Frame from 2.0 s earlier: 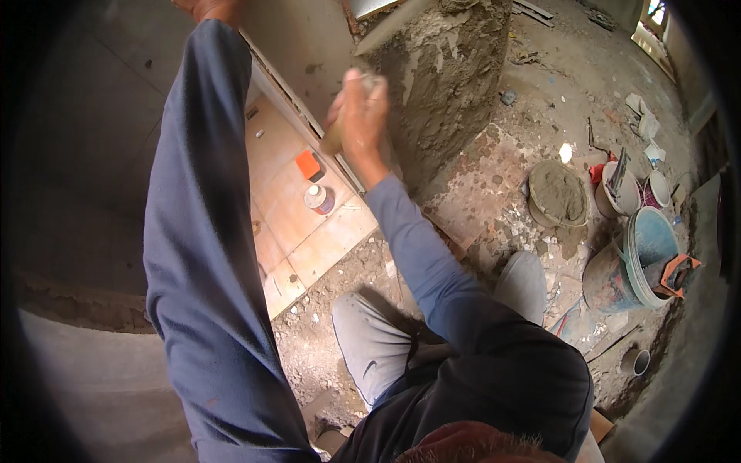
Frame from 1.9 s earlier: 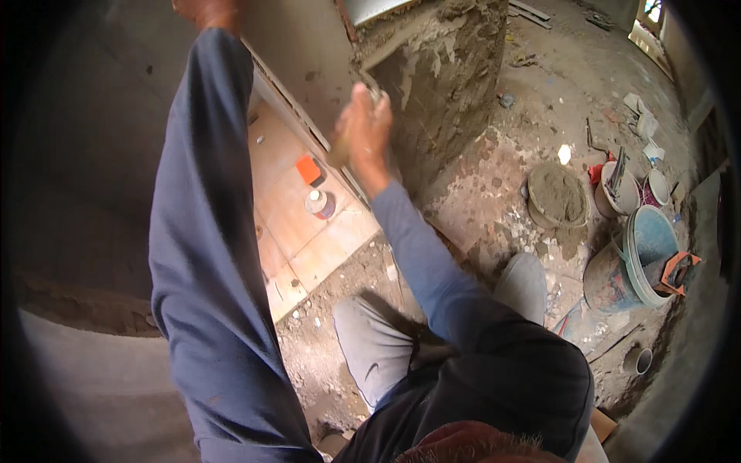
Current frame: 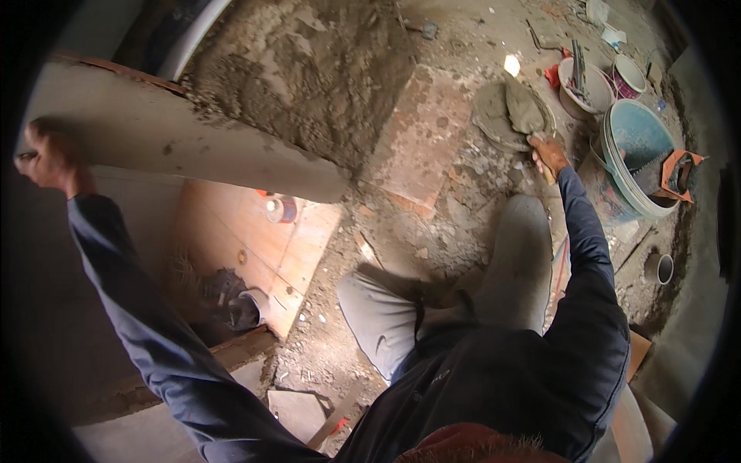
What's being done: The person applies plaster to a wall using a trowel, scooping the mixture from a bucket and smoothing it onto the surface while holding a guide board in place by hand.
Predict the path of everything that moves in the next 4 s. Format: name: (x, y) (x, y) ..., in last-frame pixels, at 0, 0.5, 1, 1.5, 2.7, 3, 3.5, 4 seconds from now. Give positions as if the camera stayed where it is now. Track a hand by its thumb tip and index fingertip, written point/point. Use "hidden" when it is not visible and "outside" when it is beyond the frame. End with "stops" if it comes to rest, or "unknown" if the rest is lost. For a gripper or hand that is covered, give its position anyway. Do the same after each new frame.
wooden-handled trowel: (531, 130) (393, 90) (271, 84) (480, 119) (462, 96) (468, 56) (424, 129) (506, 129)
right hand: (525, 136)/(528, 143) (417, 113)/(393, 109) (259, 123)/(271, 102) (476, 128)/(479, 125) (472, 101)/(450, 103) (405, 57)/(430, 39) (410, 160)/(416, 140) (503, 133)/(508, 134)

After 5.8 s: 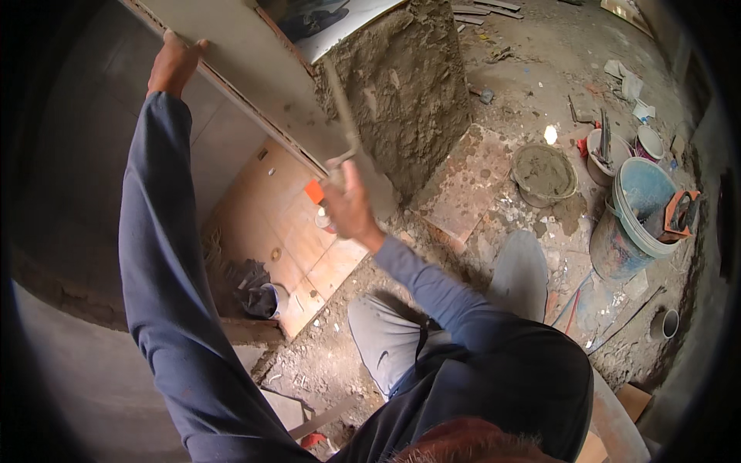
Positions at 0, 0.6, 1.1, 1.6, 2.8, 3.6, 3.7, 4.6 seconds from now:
wooden-handled trowel: (350, 141) (384, 80) (325, 125) (482, 115) (546, 188) (452, 172) (433, 172) (387, 193)
left hand: (204, 42)/(186, 33) (206, 39)/(187, 42) (207, 37)/(191, 36) (200, 41)/(187, 39) (209, 43)/(203, 41) (208, 43)/(206, 41) (211, 41)/(211, 41) (210, 45)/(215, 40)
right hand: (327, 185)/(333, 168) (363, 93)/(371, 97) (309, 135)/(308, 143) (446, 119)/(456, 105) (546, 185)/(550, 193) (465, 179)/(451, 181) (443, 180)/(426, 180) (365, 197)/(368, 199)

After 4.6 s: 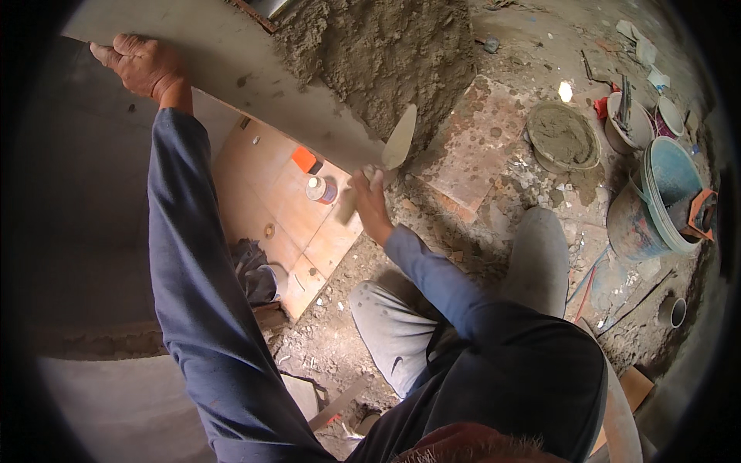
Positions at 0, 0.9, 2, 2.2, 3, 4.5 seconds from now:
wooden-handled trowel: (383, 166) (354, 89) (572, 138) (570, 153) (505, 133) outside
left hand: (128, 33)/(138, 24) (126, 40)/(145, 31) (124, 44)/(138, 32) (123, 43)/(134, 30) (123, 42)/(125, 35) (122, 44)/(142, 35)
right hand: (357, 174)/(361, 174) (334, 126)/(323, 104) (578, 146)/(582, 148) (569, 158)/(575, 165) (517, 140)/(505, 145) outside

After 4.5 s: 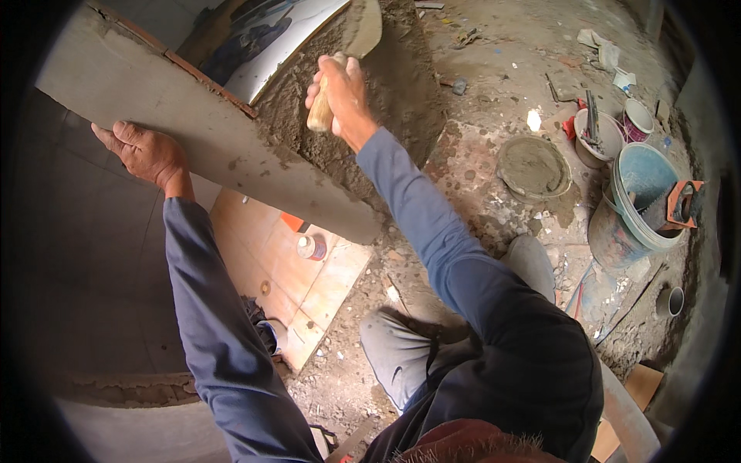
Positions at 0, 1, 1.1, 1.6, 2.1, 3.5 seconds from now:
wooden-handled trowel: (348, 58) (431, 72) (435, 83) (357, 55) (384, 35) (291, 126)
right hand: (322, 59)/(330, 64) (412, 87)/(417, 85) (427, 92)/(426, 97) (363, 47)/(351, 64) (386, 33)/(376, 47) (297, 123)/(294, 143)

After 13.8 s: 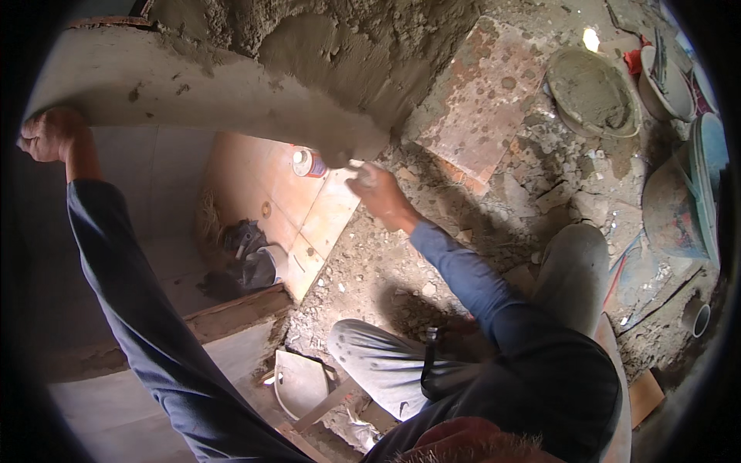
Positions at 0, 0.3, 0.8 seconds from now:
wooden-handled trowel: (345, 162) (525, 62) (599, 107)
right hand: (348, 179)/(355, 175) (522, 76)/(526, 71) (605, 114)/(607, 118)

